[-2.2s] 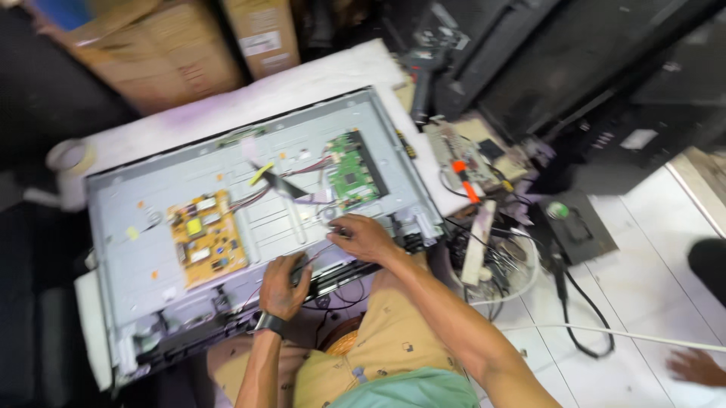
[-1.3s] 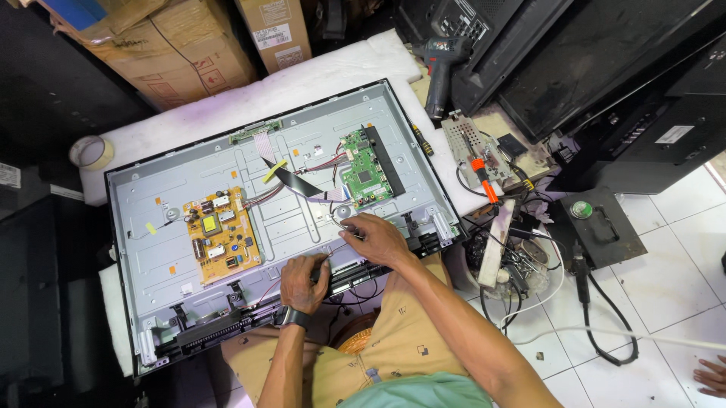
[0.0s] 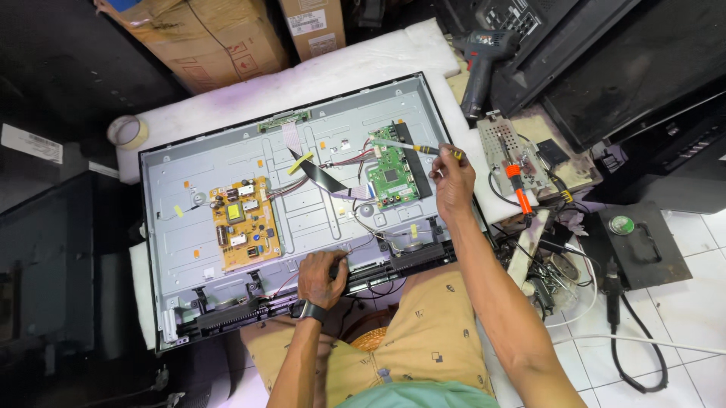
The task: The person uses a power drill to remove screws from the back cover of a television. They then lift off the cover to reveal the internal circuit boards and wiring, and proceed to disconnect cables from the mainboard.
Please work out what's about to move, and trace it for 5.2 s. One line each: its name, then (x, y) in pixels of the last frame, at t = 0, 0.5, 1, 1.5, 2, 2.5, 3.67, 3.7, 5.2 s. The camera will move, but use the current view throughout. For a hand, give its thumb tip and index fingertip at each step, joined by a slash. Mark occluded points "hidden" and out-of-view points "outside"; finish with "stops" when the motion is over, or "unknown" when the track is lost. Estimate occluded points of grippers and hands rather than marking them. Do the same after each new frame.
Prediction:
yellow and black screwdriver: (422, 148) (429, 165) (427, 156) (427, 166) (428, 165) (421, 154) stops
left hand: (345, 260)/(345, 257) (344, 261)/(344, 257) (345, 261)/(344, 257) (344, 261)/(345, 257) (344, 261)/(345, 257) (345, 244)/(343, 239) (382, 189)/(373, 180) (383, 189)/(374, 179) (364, 190)/(365, 198)
right hand: (444, 151)/(442, 147) (462, 154)/(448, 154) (434, 177)/(438, 161) (426, 179)/(435, 171) (430, 178)/(435, 164) (427, 179)/(420, 168) (419, 183)/(421, 169) stops

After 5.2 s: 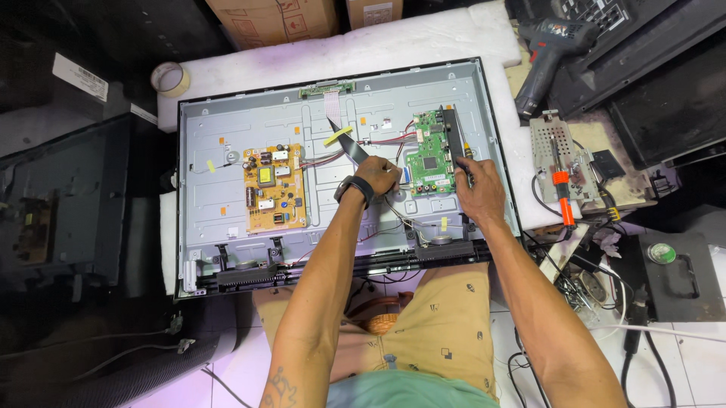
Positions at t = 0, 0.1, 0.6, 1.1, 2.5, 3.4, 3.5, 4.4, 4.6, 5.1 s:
yellow and black screwdriver: (466, 147) (467, 148) (466, 148) (466, 148) (466, 146) (468, 145) (469, 146) (502, 149) (497, 151) (494, 144)
left hand: (399, 173)/(399, 181) (399, 171)/(400, 181) (403, 176)/(402, 178) (410, 172)/(402, 175) (388, 219)/(381, 206) (385, 233)/(381, 207) stops
right hand: (458, 173)/(459, 162) (459, 173)/(458, 162) (458, 172)/(457, 162) (458, 172)/(457, 162) (458, 170)/(459, 159) (458, 169)/(460, 160) (459, 169)/(462, 158) (478, 167)/(492, 157) (477, 168)/(491, 158) (467, 167)/(481, 154)

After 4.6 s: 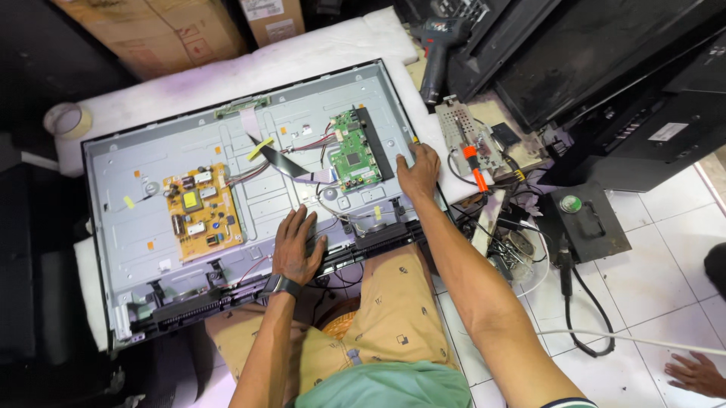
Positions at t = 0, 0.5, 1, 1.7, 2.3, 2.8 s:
left hand: (324, 237)/(315, 213) (323, 236)/(314, 212) (324, 236)/(317, 213) (324, 237)/(315, 214) (328, 236)/(325, 226) (350, 297)/(332, 303)
right hand: (399, 158)/(410, 147) (390, 158)/(399, 144) (388, 183)/(387, 177) (373, 246)/(373, 230) (497, 230)/(505, 228) (415, 250)/(415, 247)

